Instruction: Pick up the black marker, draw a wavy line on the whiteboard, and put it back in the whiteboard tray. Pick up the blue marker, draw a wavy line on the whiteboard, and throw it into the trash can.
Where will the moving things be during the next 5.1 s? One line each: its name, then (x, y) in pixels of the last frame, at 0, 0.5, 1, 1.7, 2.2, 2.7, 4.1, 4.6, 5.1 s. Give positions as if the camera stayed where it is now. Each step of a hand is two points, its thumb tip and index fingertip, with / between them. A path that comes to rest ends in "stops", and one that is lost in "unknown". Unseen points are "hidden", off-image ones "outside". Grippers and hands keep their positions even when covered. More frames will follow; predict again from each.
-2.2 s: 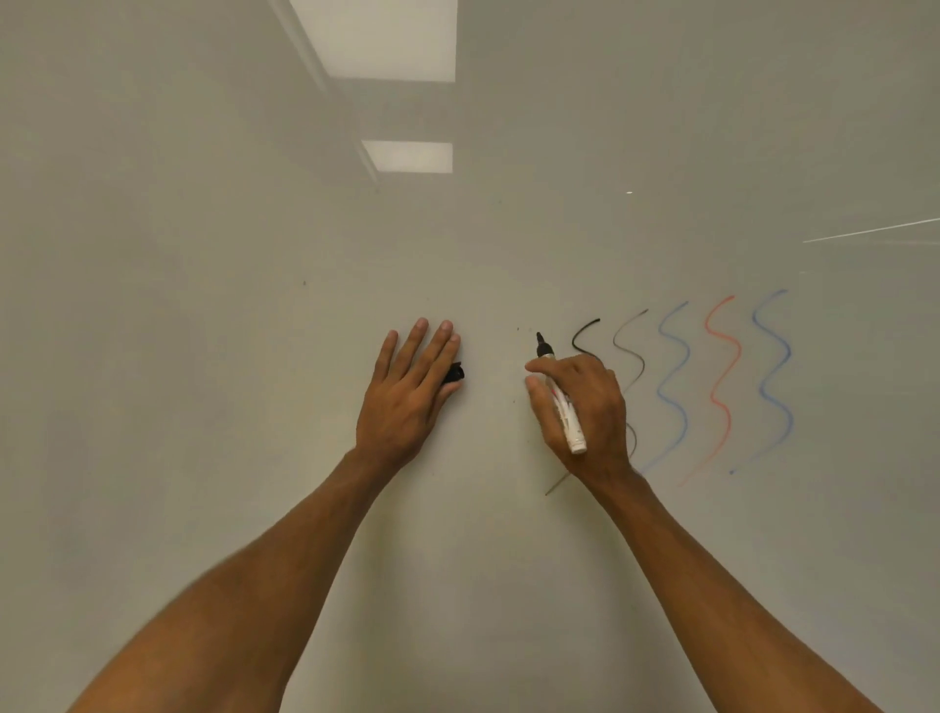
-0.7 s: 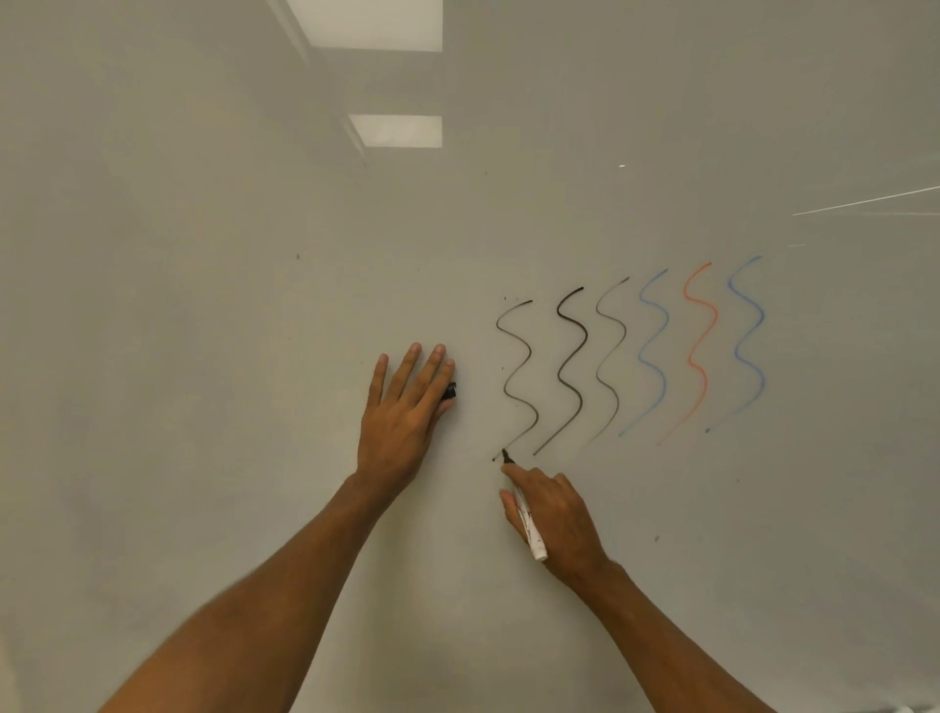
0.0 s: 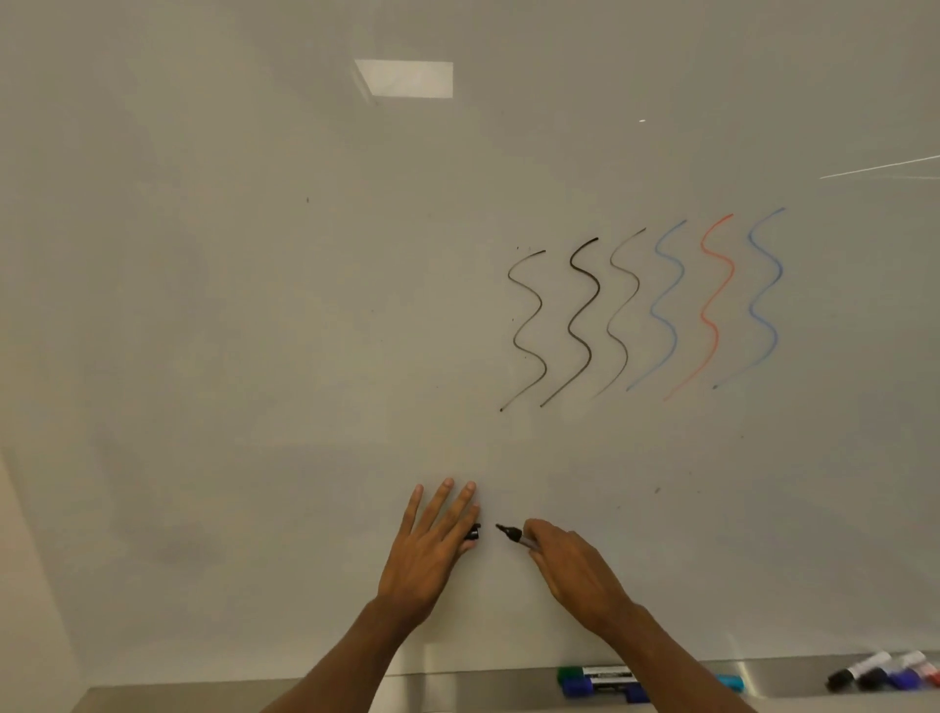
black marker: (526, 541) (511, 585) (523, 630) (669, 712) (798, 678) (814, 674) (818, 667) stops
black marker cap: (473, 531) (488, 584) (503, 628) hidden hidden hidden hidden hidden hidden
left hand: (470, 537)/(474, 502) (481, 609)/(483, 585) (499, 634)/(496, 635) outside/(648, 709) (791, 684)/(777, 664) (812, 696)/(788, 653) outside/(560, 701) outside outside/(430, 676)
right hand: (532, 551)/(525, 543) (512, 602)/(506, 591) (520, 631)/(518, 626) outside/(663, 707) (806, 681)/(796, 672) (828, 671)/(813, 653) (619, 709)/(618, 677) outside outside/(468, 704)

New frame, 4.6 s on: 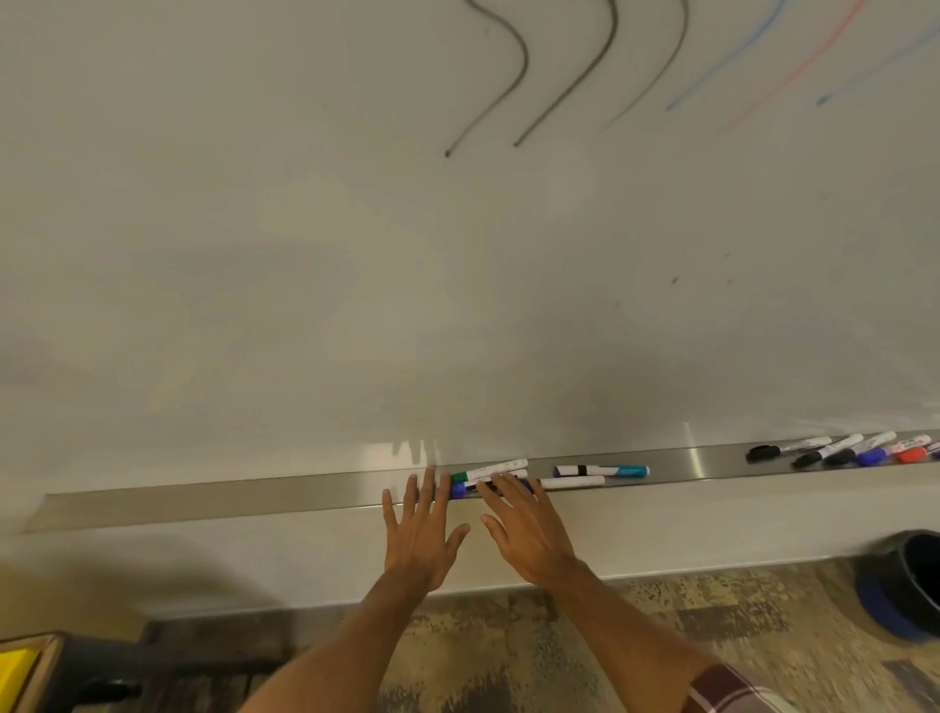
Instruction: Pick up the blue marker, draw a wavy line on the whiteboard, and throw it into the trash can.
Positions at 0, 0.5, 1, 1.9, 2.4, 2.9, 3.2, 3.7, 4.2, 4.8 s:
blue marker: (482, 488) (482, 488) (456, 493) (455, 461) (486, 438) (462, 310) (454, 149) (514, 64) (486, 93) (515, 225)
blue marker cap: hidden hidden hidden (393, 484) (409, 477) (378, 335) (293, 25) outside outside outside
left hand: (471, 514)/(448, 499) (406, 520)/(392, 473) (398, 515)/(386, 476) (380, 502)/(386, 492) (406, 487)/(404, 478) (367, 344)/(365, 306) (274, 36)/outside outside outside outside
right hand: (487, 544)/(490, 509) (451, 540)/(434, 492) (418, 501)/(408, 476) (391, 489)/(391, 472) (416, 475)/(430, 434) (441, 340)/(422, 313) (417, 101)/(382, 53) outside outside (423, 128)/(432, 123)

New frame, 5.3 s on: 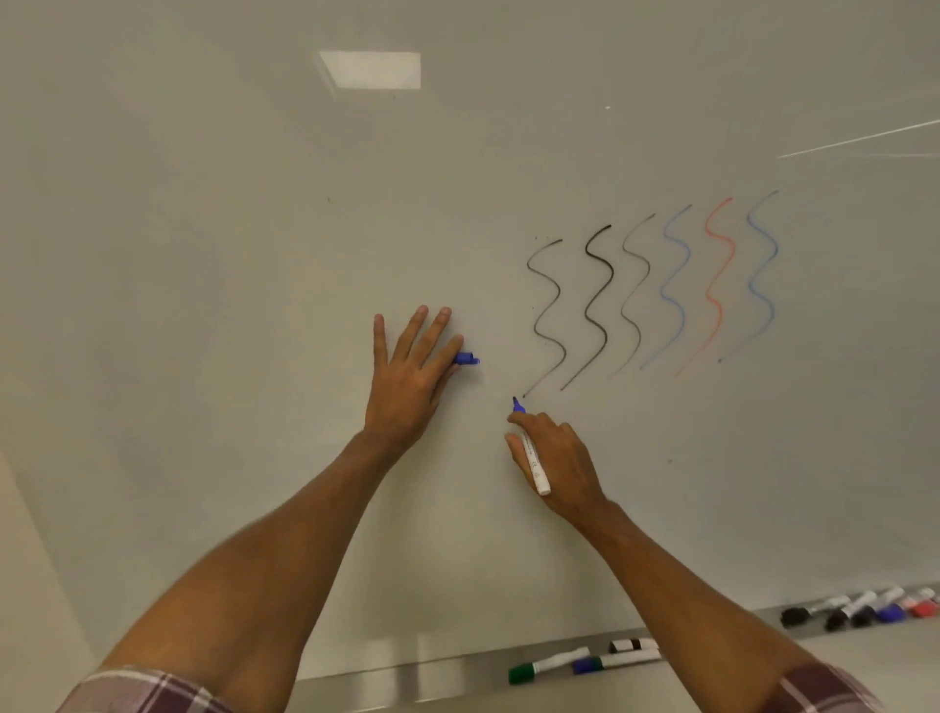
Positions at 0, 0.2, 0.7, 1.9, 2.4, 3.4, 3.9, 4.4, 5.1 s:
blue marker: (532, 450) (530, 464) (556, 549) (809, 689) outside outside outside outside outside
blue marker cap: (466, 359) (475, 438) (504, 537) (777, 672) hidden hidden hidden hidden hidden
left hand: (452, 362)/(454, 332) (462, 442)/(465, 413) (489, 548)/(494, 519) (724, 695)/(748, 667) outside outside outside outside outside
right hand: (509, 435)/(513, 416) (531, 474)/(515, 438) (552, 557)/(550, 522) (809, 699)/(794, 672) outside outside outside outside outside

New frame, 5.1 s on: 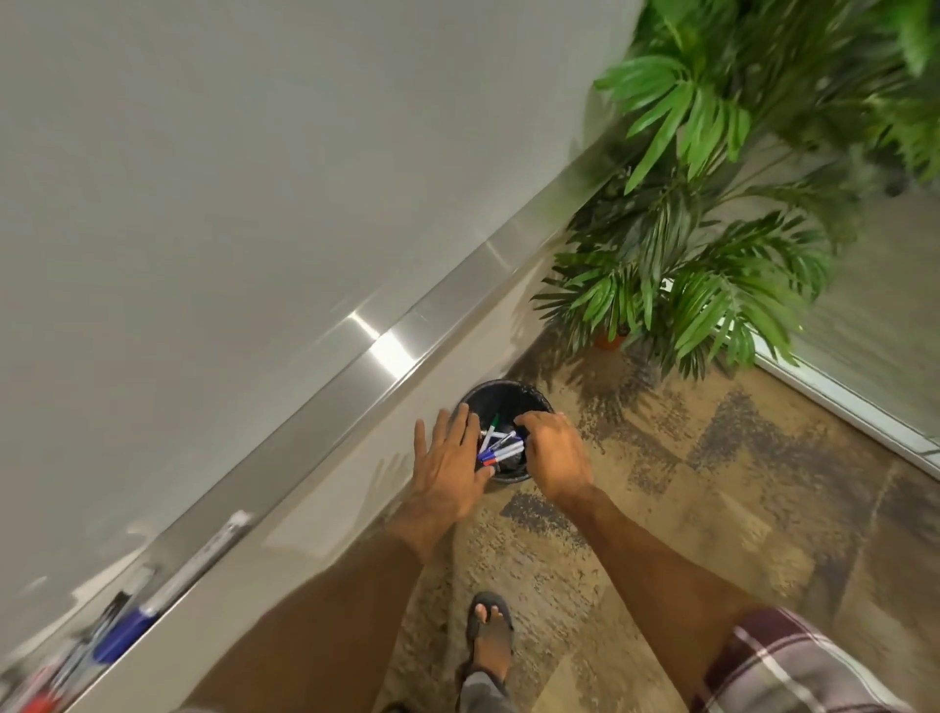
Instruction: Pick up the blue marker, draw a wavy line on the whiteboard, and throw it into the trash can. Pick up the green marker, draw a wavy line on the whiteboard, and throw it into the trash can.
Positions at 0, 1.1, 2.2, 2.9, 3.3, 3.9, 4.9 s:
left hand: (491, 460)/(473, 405) outside/(115, 704) unknown
right hand: (539, 445)/(520, 423) outside/(222, 676) unknown

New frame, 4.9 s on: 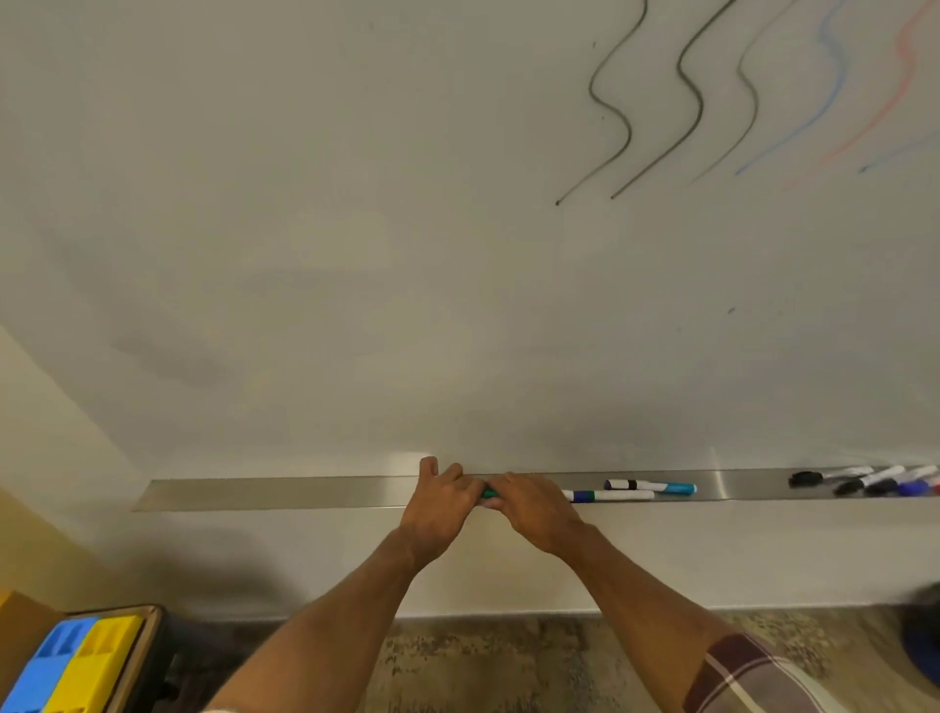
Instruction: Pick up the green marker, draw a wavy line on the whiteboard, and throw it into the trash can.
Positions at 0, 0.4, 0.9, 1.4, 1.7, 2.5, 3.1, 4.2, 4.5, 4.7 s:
green marker: (499, 494) (487, 503) (517, 376) (510, 69) (581, 24) (551, 174) (548, 250) (634, 432) (751, 491) (861, 556)
green marker cap: (488, 492) (473, 503) (461, 376) outside outside outside (442, 77) (591, 422) (703, 473) (818, 537)
left hand: (457, 525)/(474, 508) (456, 524)/(462, 508) (455, 379)/(461, 345) outside outside outside (431, 79)/(436, 8) (573, 440)/(590, 400) (673, 503)/(698, 458) (784, 551)/(811, 525)
right hand: (483, 496)/(483, 483) (478, 499)/(470, 476) (514, 382)/(506, 357) (517, 105)/(527, 0) outside (537, 129)/(542, 132) (535, 242)/(530, 196) (643, 472)/(632, 428) (764, 524)/(749, 485) (865, 576)/(852, 543)

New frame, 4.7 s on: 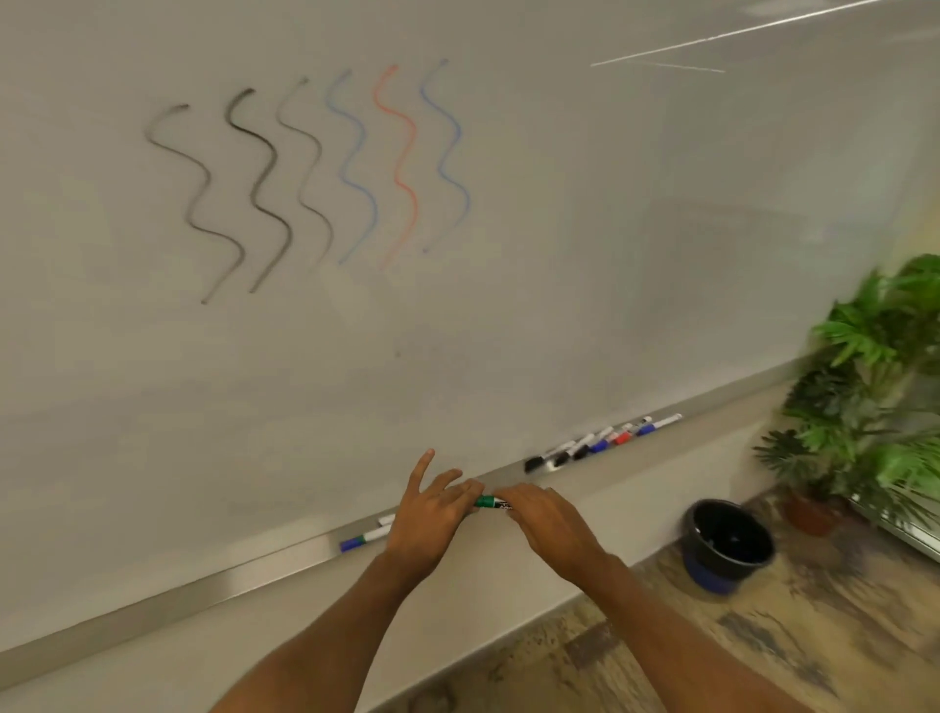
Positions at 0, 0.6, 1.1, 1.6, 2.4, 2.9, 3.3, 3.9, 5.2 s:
green marker: (504, 504) (695, 552) (744, 522) (781, 482) (805, 454) (780, 461) (774, 461) hidden hidden
green marker cap: (483, 501) (669, 548) (720, 520) hidden hidden hidden hidden hidden hidden
left hand: (467, 522)/(476, 494) (646, 558)/(650, 550) (730, 529)/(724, 517) (764, 489)/(753, 452) (797, 452)/(781, 431) (770, 464)/(756, 444) (768, 462)/(753, 444) (774, 437)/(753, 419) (594, 517)/(514, 502)
right hand: (510, 518)/(493, 497) (694, 558)/(673, 533) (745, 538)/(726, 517) (785, 500)/(770, 479) (797, 483)/(787, 456) (789, 476)/(772, 462) (795, 482)/(777, 463) (781, 432)/(777, 428) (607, 505)/(556, 478)

